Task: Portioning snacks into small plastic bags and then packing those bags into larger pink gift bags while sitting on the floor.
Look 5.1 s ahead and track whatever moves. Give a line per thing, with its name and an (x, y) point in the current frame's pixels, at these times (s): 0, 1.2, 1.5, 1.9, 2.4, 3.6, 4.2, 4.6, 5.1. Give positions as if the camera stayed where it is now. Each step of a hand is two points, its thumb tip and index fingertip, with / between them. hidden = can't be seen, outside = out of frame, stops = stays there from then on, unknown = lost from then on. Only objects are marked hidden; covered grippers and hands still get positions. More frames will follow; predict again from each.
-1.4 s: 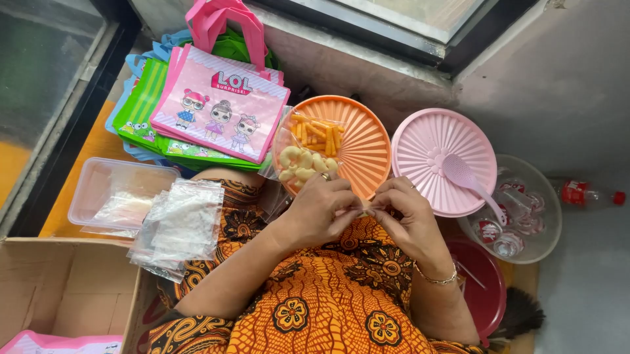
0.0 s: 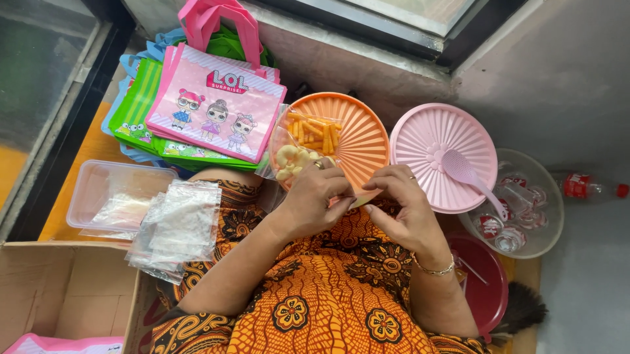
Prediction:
small clear bag of jelly candies: (362, 199) (347, 203) (355, 200) (360, 198) (361, 189) (362, 195) (361, 210) (357, 202) (353, 197)
left hand: (352, 198)/(344, 201) (344, 196)/(337, 201) (342, 195)/(336, 201) (347, 194)/(342, 198) (327, 170)/(332, 172) (351, 192)/(350, 178) (364, 218)/(365, 204) (353, 207)/(356, 187) (362, 211)/(350, 178)
right hand: (363, 205)/(365, 193) (349, 197)/(353, 198) (369, 195)/(374, 194) (377, 191)/(385, 190) (371, 216)/(363, 173) (372, 201)/(377, 177) (370, 209)/(379, 194) (359, 216)/(370, 179) (363, 211)/(373, 179)

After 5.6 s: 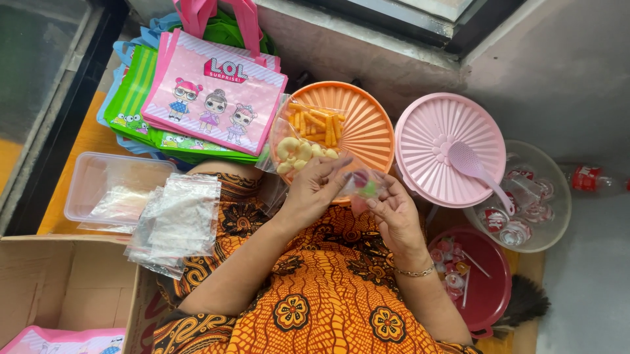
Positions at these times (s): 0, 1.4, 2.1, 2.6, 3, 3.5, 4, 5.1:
small clear bag of jelly candies: (362, 187) (352, 202) (343, 194) (333, 169) (336, 160) (344, 161) stops
pink LOL Surprise gift bag: (218, 94) (218, 94) (218, 94) (218, 94) (218, 94) (222, 89) (217, 94) (368, 129)
left hand: (348, 174)/(352, 156) (344, 183)/(353, 188) (335, 176)/(337, 184) (267, 164)/(267, 167) (201, 135)/(195, 133) (206, 123)/(177, 128) (185, 115)/(184, 119) (300, 90)/(300, 67)
right hand: (369, 201)/(376, 169) (352, 207)/(352, 185) (358, 177)/(348, 182) (344, 141)/(344, 139) (344, 148)/(348, 134) (424, 187)/(426, 180) (440, 200)/(442, 194) (473, 184)/(473, 177)

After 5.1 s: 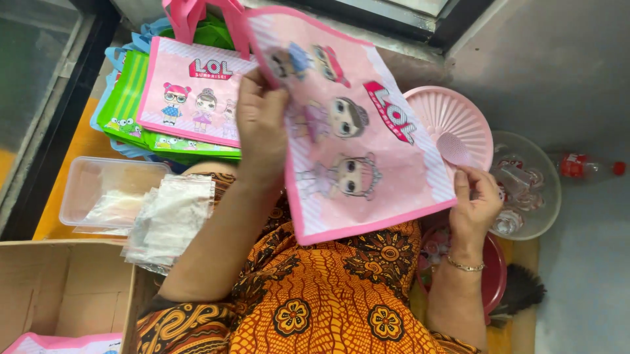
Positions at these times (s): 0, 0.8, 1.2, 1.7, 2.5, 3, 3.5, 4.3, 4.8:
pink LOL Surprise gift bag: (354, 128) (365, 158) (360, 160) (374, 173) (382, 178) (379, 186) (421, 190) (503, 197) (464, 140)
pink plastic rice spoon: (457, 153) (465, 154) (554, 170) (519, 205) (545, 229) (536, 226) (559, 228) stops
left hand: (284, 94)/(282, 71) (346, 130)/(334, 132) (336, 143)/(321, 139) (353, 160)/(338, 154) (359, 163)/(347, 156) (360, 167)/(349, 160) (429, 171)/(434, 169) (458, 224)/(434, 165) (415, 152)/(422, 157)
right hand: (459, 176)/(459, 169) (475, 175)/(485, 171) (544, 211)/(551, 196) (518, 240)/(521, 222) (542, 256)/(538, 256) (522, 245)/(527, 248) (500, 222)/(504, 194) (520, 225)/(512, 208) (534, 253)/(530, 243)

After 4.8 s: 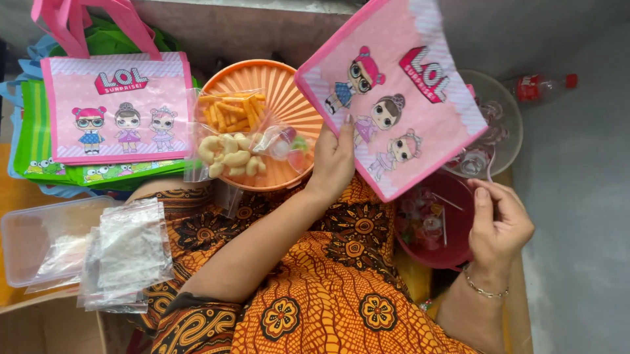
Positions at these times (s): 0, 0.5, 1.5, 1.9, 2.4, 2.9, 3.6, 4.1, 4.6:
pink LOL Surprise gift bag: (394, 96) (378, 121) (377, 121) (383, 116) (387, 117) (408, 72) (393, 105) (391, 102) (382, 112)
feather duster: (490, 232) (488, 236) (483, 146) (390, 149) (377, 157) (532, 133) (393, 150) (371, 141) (409, 109)
left hand: (347, 120)/(358, 123) (359, 163)/(346, 142) (348, 147)/(338, 130) (348, 147)/(338, 133) (331, 157)/(330, 139) (372, 96)/(386, 61) (358, 167)/(371, 154) (354, 167)/(363, 160) (355, 167)/(378, 138)
right hand: (481, 192)/(476, 184) (436, 268)/(442, 279) (488, 200)/(492, 180) (435, 197)/(422, 178) (430, 201)/(414, 184) (525, 197)/(538, 175) (438, 193)/(428, 175) (419, 177)/(408, 160) (438, 169)/(431, 147)

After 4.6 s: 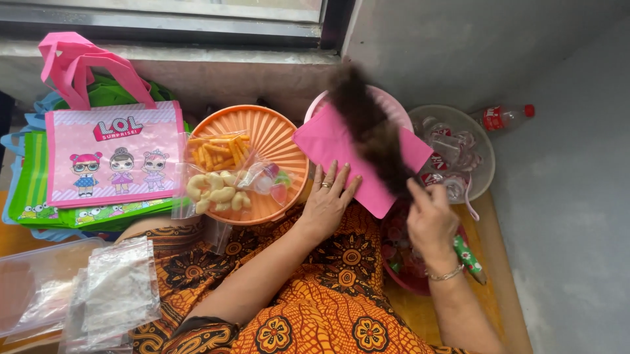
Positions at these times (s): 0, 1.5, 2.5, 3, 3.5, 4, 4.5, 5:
pink LOL Surprise gift bag: (360, 152) (361, 150) (372, 119) (359, 152) (355, 153) (353, 154) (354, 159) (355, 163)
feather duster: (382, 149) (432, 146) (475, 160) (347, 178) (363, 168) (528, 210) (473, 237) (473, 237)
left hand: (340, 204)/(359, 176) (351, 193)/(357, 174) (351, 144)/(355, 154) (317, 159)/(308, 144) (317, 160)/(304, 139) (329, 169)/(307, 140) (321, 161)/(310, 137) (316, 166)/(303, 139)
right hand: (417, 201)/(407, 181) (451, 193)/(448, 172) (475, 210)/(480, 192) (391, 223)/(378, 201) (404, 221)/(394, 198) (506, 262)/(513, 251) (521, 270)/(519, 262) (405, 187)/(409, 177)

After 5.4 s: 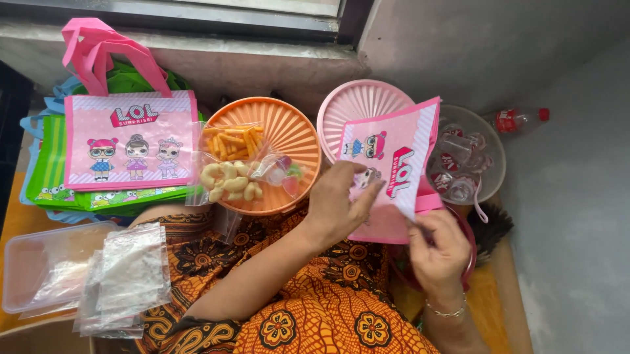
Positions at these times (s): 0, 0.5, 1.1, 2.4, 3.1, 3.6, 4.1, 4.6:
pink LOL Surprise gift bag: (389, 169) (369, 169) (385, 174) (389, 178) (374, 171) (380, 175) (378, 184) (380, 185)
left hand: (381, 184)/(366, 169) (359, 191)/(363, 182) (334, 177)/(336, 184) (395, 263)/(393, 207) (337, 195)/(352, 205) (388, 211)/(345, 161) (347, 203)/(349, 170) (342, 201)/(342, 167)
right hand: (406, 219)/(409, 220) (388, 224)/(393, 235) (428, 187)/(425, 200) (434, 242)/(416, 177) (360, 248)/(387, 234) (357, 249)/(366, 241) (395, 221)/(397, 211) (506, 188)/(506, 184)

